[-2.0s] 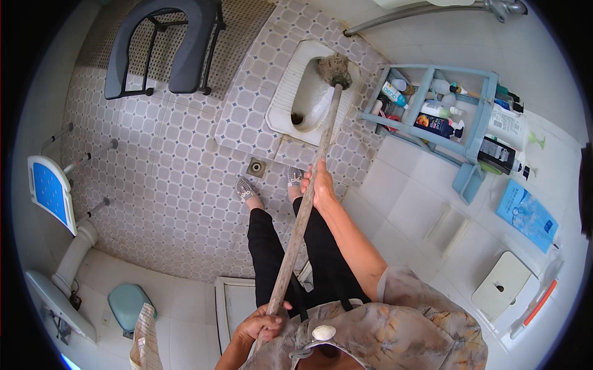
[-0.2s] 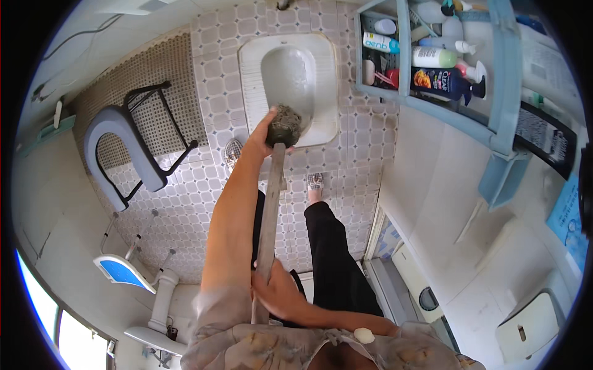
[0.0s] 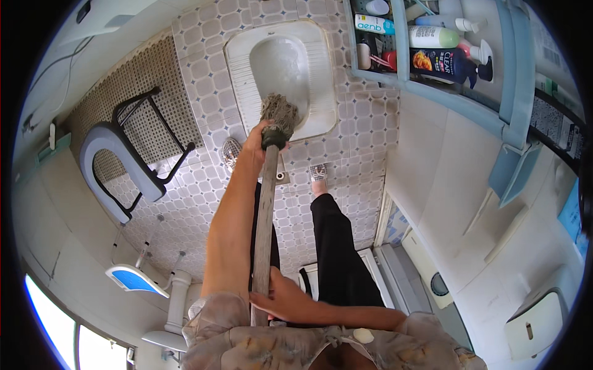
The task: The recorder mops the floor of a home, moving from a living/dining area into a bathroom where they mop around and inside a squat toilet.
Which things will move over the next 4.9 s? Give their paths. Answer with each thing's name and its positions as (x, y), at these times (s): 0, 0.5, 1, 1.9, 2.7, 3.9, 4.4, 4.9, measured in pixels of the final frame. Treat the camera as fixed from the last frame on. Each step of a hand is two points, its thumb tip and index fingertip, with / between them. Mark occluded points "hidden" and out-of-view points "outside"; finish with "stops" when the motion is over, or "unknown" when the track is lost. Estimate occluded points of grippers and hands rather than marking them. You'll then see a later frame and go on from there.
wooden-handled string mop: (266, 208) (286, 217) (296, 199) (322, 195) (317, 203) (310, 200) (341, 198) (352, 198)
left hand: (272, 119)/(284, 123) (273, 171)/(303, 151) (285, 161)/(303, 154) (300, 150)/(327, 145) (304, 157)/(312, 144) (297, 152)/(328, 156) (327, 141)/(334, 135) (334, 122)/(331, 122)
right hand: (256, 290)/(261, 284) (321, 152)/(296, 149) (312, 91)/(305, 89) (346, 77)/(323, 80) (294, 90)/(298, 83) (286, 72)/(275, 83) (294, 112)/(300, 100) (297, 105)/(298, 98)

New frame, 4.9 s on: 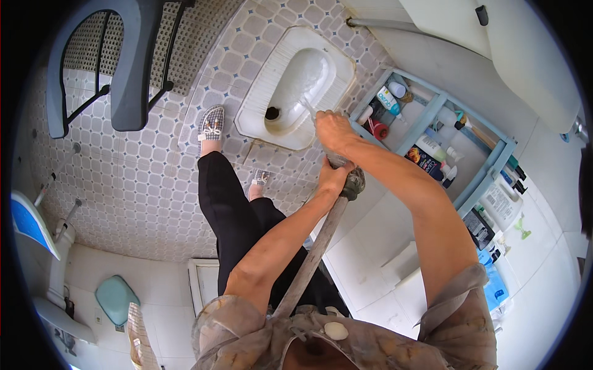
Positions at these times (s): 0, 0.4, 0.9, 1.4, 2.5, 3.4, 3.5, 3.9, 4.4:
wooden-handled string mop: (333, 219) (317, 205) (315, 197) (321, 210) (306, 234) (216, 258) (209, 260) (131, 367) (135, 359)
left hand: (355, 163)/(339, 156) (339, 154)/(329, 150) (336, 145)/(338, 145) (343, 157)/(349, 162) (338, 214)/(335, 208) (275, 233)/(266, 229) (270, 240)/(260, 236) (242, 279)/(242, 265) (217, 291)/(209, 286)
right hand: (324, 127)/(325, 121) (320, 120)/(322, 112) (505, 130)/(502, 122) (549, 99)/(546, 108) (542, 110)/(561, 127) (389, 215)/(394, 198) (265, 284)/(261, 260) outside outside/(162, 369)

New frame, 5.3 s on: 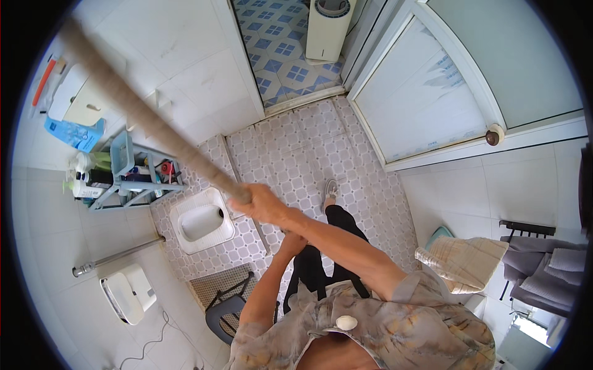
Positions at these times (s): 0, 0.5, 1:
wooden-handled string mop: (221, 180) (373, 93) (367, 55)
left hand: (306, 239)/(304, 232) (264, 268)/(266, 269) (274, 225)/(274, 220)
right hand: (231, 206)/(238, 202) (345, 102)/(349, 112) (349, 66)/(349, 75)

